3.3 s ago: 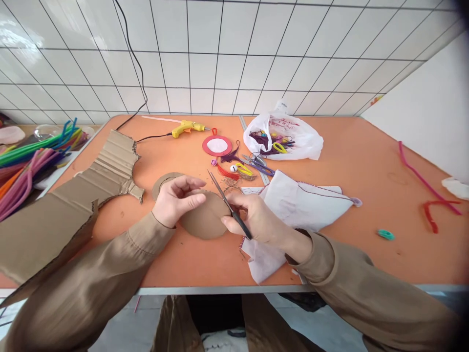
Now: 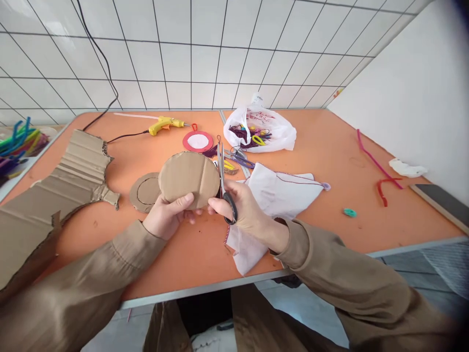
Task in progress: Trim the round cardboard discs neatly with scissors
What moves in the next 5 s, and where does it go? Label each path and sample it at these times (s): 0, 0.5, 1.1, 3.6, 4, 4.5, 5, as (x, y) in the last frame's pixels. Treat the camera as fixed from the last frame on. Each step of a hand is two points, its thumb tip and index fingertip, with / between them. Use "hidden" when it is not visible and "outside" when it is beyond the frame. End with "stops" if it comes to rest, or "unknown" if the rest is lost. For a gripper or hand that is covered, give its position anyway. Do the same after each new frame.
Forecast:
plain creased cardboard disc: (189, 181) (180, 179) (172, 178) (184, 183) stops
left hand: (198, 194)/(201, 195) (182, 184)/(195, 185) (175, 179)/(183, 178) (182, 188)/(186, 178) (184, 189)/(187, 180) (185, 188)/(188, 176) (183, 185)/(188, 173)
right hand: (205, 202)/(210, 199) (214, 197)/(216, 204) (208, 201)/(202, 186) (209, 200)/(215, 178) (210, 197)/(211, 176) (211, 198)/(212, 172) (211, 202)/(212, 172)

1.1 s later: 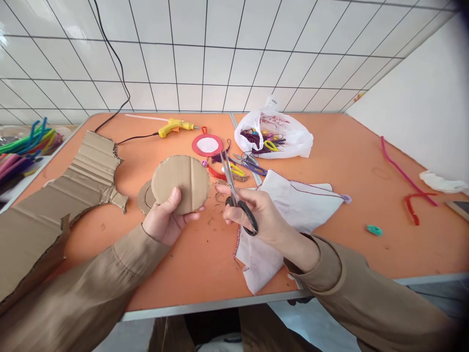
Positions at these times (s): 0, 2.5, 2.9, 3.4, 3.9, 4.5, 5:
plain creased cardboard disc: (181, 185) (194, 190) (195, 190) (196, 190) (195, 191) stops
left hand: (185, 187)/(192, 184) (192, 196)/(195, 184) (194, 197)/(196, 187) (195, 196)/(198, 182) (192, 193)/(197, 179) (192, 194)/(200, 187) (191, 194)/(200, 189)
right hand: (219, 212)/(212, 194) (219, 210)/(226, 187) (220, 206)/(222, 184) (221, 207)/(222, 179) (220, 211)/(222, 179) (220, 207)/(226, 189) (222, 208)/(227, 190)

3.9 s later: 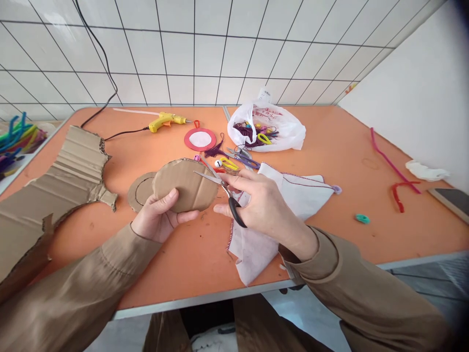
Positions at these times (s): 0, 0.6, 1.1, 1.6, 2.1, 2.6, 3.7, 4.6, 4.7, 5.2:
plain creased cardboard disc: (186, 186) (186, 188) (186, 189) (186, 191) (186, 193) (182, 188) (185, 194) (187, 195) (187, 197) (188, 199)
black-handled scissors: (226, 189) (227, 191) (227, 192) (227, 192) (228, 194) (230, 197) (227, 197) (226, 196) (226, 197) (225, 201)
left hand: (182, 188)/(188, 174) (183, 190)/(191, 182) (182, 189)/(192, 184) (182, 192)/(191, 187) (179, 193)/(188, 186) (177, 189)/(184, 183) (180, 193)/(191, 191) (185, 193)/(190, 186) (184, 193)/(190, 188) (187, 198)/(191, 191)
right hand: (212, 206)/(214, 174) (212, 202)/(218, 184) (214, 203)/(220, 185) (214, 201)/(227, 199) (215, 204)/(243, 210) (211, 216)/(217, 200) (210, 210)/(242, 213) (211, 212)/(222, 197) (210, 213)/(229, 207) (210, 218)/(236, 214)

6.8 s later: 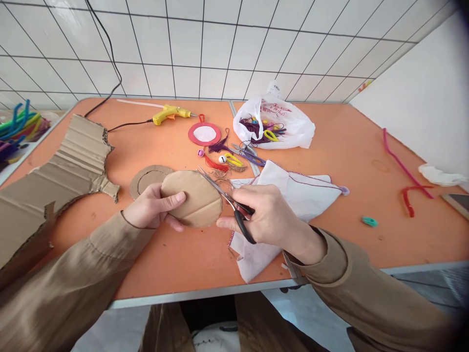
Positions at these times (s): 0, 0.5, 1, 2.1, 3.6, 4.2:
plain creased cardboard disc: (191, 198) (193, 203) (192, 205) (195, 210) stops
left hand: (191, 197)/(195, 191) (194, 201)/(195, 196) (194, 202)/(196, 198) (194, 206)/(199, 199) (196, 201)/(201, 200) (197, 207)/(197, 207)
right hand: (216, 214)/(252, 214) (214, 219)/(245, 213) (215, 220)/(250, 214) (213, 226)/(249, 217) unknown

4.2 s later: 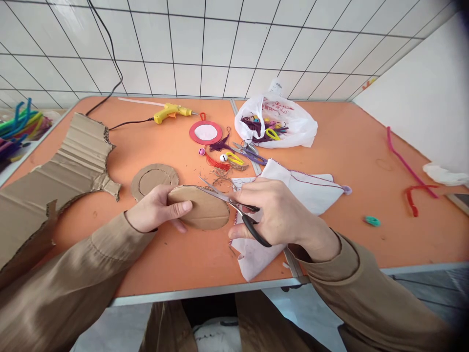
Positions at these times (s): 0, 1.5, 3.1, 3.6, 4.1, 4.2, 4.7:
plain creased cardboard disc: (199, 207) (206, 204) (200, 208) (205, 204) (204, 186) (203, 187) (209, 188)
black-handled scissors: (237, 206) (237, 189) hidden hidden (244, 186) (242, 186) (254, 172)
left hand: (199, 206)/(198, 205) (193, 183)/(207, 197) (199, 189)/(195, 188) (201, 200)/(204, 193) (197, 192)/(202, 195) (193, 186)/(199, 193) (198, 199)/(198, 197)
right hand: (221, 229)/(244, 218) (223, 206)/(239, 207) unknown

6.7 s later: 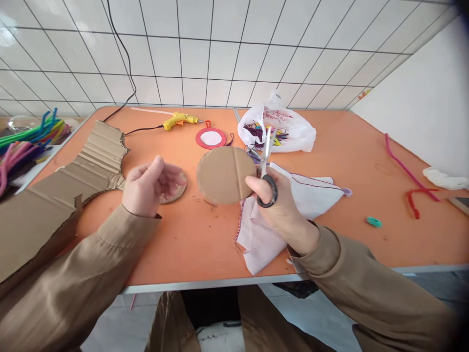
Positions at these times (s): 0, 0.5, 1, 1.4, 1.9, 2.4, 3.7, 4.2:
plain creased cardboard disc: (226, 175) (228, 174) (229, 172) (230, 171) (224, 178) (212, 181) (210, 184) (209, 187)
cardboard disc with cut inner circle: (168, 183) (168, 183) (166, 188) (183, 177) (208, 187) (208, 182) (209, 184) (208, 189)
black-handled scissors: (265, 172) (265, 171) (266, 170) (267, 170) (254, 179) (255, 179) (253, 184) (252, 184)
left hand: (167, 155)/(180, 175) (162, 183)/(156, 176) (164, 181)/(156, 169) (175, 175)/(167, 171) (203, 180)/(197, 173) (196, 182)/(191, 177) (202, 181)/(194, 176) (203, 179)/(201, 175)

